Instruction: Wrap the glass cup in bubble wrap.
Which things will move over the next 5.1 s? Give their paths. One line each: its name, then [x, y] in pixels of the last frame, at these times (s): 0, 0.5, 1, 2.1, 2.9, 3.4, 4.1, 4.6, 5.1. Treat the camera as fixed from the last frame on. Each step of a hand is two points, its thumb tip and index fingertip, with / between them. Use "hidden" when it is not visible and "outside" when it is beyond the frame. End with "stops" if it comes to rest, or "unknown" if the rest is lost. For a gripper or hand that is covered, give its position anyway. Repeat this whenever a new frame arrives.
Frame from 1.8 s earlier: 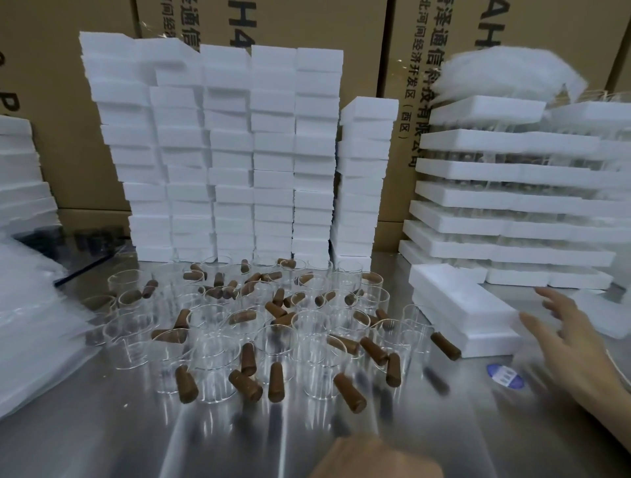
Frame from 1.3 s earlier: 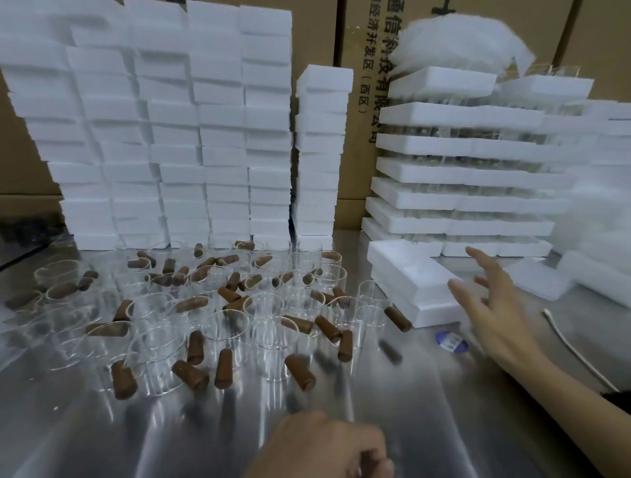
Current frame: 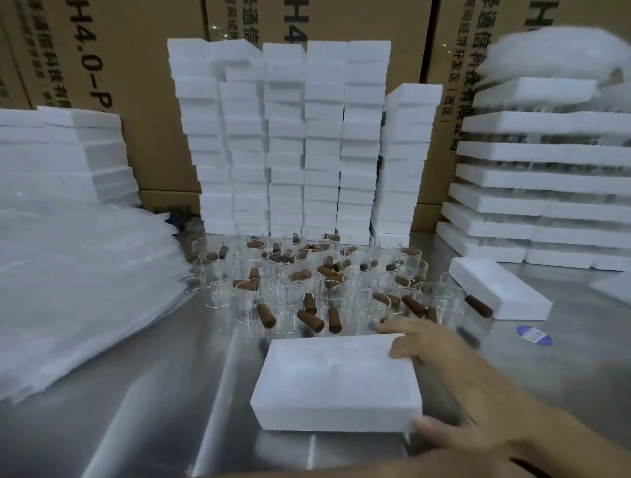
bubble wrap pouch: hidden hidden hidden [376, 315] [370, 283] [325, 271] [326, 294] [271, 297] [271, 297]
glass cup with wooden handle: [365, 311] [365, 311] [365, 311] [365, 311] [365, 311] [365, 311] [394, 270] [364, 259] [364, 256]

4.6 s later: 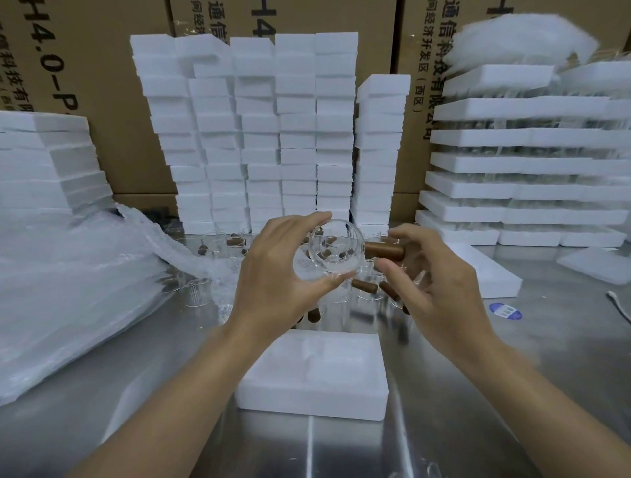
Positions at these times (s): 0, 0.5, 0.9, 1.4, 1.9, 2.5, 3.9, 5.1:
bubble wrap pouch: [232, 281] [232, 281] [232, 281] [232, 281] [232, 281] [232, 281] [232, 281] [296, 272]
glass cup with wooden handle: [337, 247] [337, 244] [346, 248] [346, 254] [345, 238] [357, 240] [365, 256] [422, 233]
left hand: [351, 270]/[326, 216] [352, 266]/[323, 211] [367, 267]/[339, 210] [368, 275]/[338, 214] [335, 213]/[336, 225] [328, 222]/[387, 264] [337, 248]/[372, 263] [301, 278]/[296, 278]
right hand: [385, 260]/[389, 235] [390, 256]/[397, 237] [401, 238]/[390, 270] [396, 241]/[381, 273] [353, 275]/[367, 234] [357, 279]/[383, 212] [364, 282]/[379, 234] [413, 249]/[396, 263]

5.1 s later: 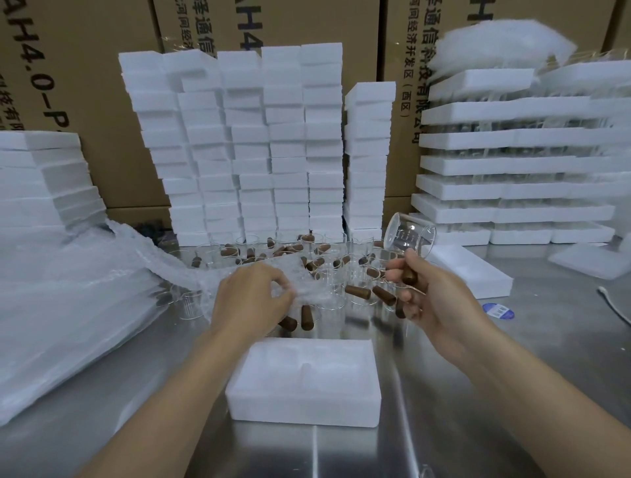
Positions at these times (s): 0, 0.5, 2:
bubble wrap pouch: [288, 281] [299, 263] [310, 279]
glass cup with wooden handle: [410, 238] [402, 242] [389, 235]
left hand: [294, 286]/[289, 287] [287, 253]/[289, 257] [329, 290]/[317, 283]
right hand: [402, 254]/[387, 267] [397, 256]/[385, 271] [389, 253]/[374, 262]

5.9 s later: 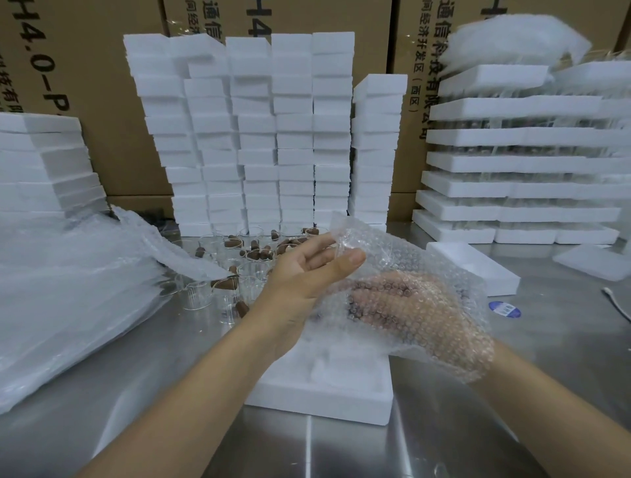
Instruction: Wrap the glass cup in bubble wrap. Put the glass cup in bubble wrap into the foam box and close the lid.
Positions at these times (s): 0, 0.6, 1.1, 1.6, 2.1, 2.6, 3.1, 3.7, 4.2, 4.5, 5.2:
bubble wrap pouch: [399, 296] [404, 297] [361, 254] [364, 267] [371, 276] [352, 274] [361, 278] [351, 278] [354, 280] [344, 263] [316, 322]
glass cup with wooden handle: hidden hidden [322, 237] [336, 249] [358, 264] [342, 259] [356, 270] [350, 268] [353, 273] [345, 260] [306, 321]
left hand: [359, 261]/[343, 240] [362, 259]/[348, 238] [309, 220]/[319, 226] [332, 228]/[331, 233] [360, 255]/[348, 246] [341, 241]/[347, 248] [353, 246]/[354, 253] [345, 243]/[355, 255] [355, 249]/[358, 260] [338, 237]/[347, 244] [281, 345]/[302, 308]

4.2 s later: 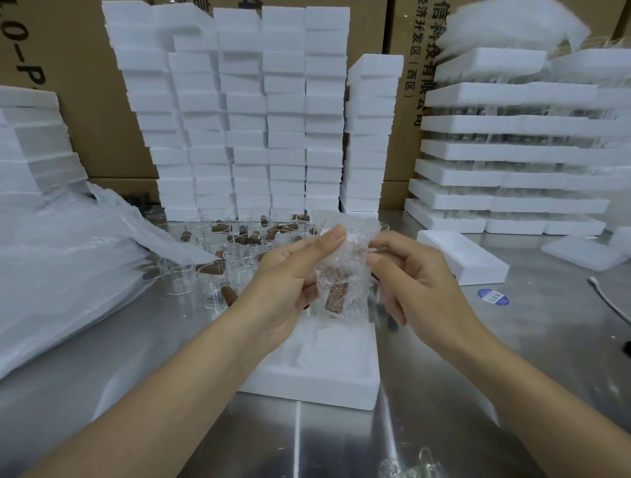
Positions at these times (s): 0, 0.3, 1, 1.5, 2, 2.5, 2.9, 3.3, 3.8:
bubble wrap pouch: [343, 264] [333, 246] [302, 307] [298, 326] [289, 328] [289, 332] [289, 332] [292, 332] [300, 331]
glass cup with wooden handle: [342, 256] [334, 243] [292, 306] [288, 325] [279, 327] [283, 332] [283, 332] [288, 332] [293, 331]
left hand: [345, 231]/[348, 244] [327, 218]/[337, 228] [267, 329]/[289, 293] [269, 331]/[294, 292] [265, 332]/[290, 308] [267, 335]/[293, 314] [266, 336]/[290, 312] [279, 335]/[294, 311] [285, 340]/[305, 308]
right hand: [370, 257]/[357, 256] [355, 261]/[361, 239] [325, 315]/[350, 328] [317, 342]/[351, 342] [306, 343]/[342, 352] [319, 342]/[335, 348] [323, 334]/[322, 341] [319, 347]/[336, 345] [321, 324]/[334, 338]

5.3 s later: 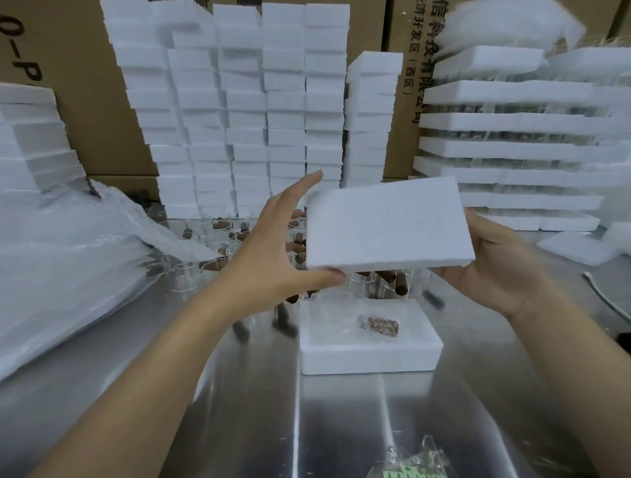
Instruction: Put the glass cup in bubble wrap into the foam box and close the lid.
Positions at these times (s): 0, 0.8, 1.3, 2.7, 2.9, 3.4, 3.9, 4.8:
white foam box base: [369, 337] [369, 337] [369, 337] [374, 361] [376, 360] [369, 362] [370, 356] [385, 377]
white foam box lid: [387, 225] [378, 296] [375, 309] [380, 315] [380, 315] [378, 313] [377, 311] [391, 327]
left hand: [349, 282]/[320, 172] [337, 332]/[331, 273] [335, 347]/[330, 287] [331, 369]/[327, 290] [332, 371]/[326, 290] [333, 369]/[326, 290] [335, 360]/[318, 300] [334, 369]/[345, 296]
right hand: [452, 208]/[414, 201] [403, 257]/[393, 275] [393, 262]/[390, 281] [390, 270]/[393, 287] [389, 268]/[389, 284] [422, 358]/[403, 289] [414, 350]/[391, 277] [438, 392]/[413, 301]

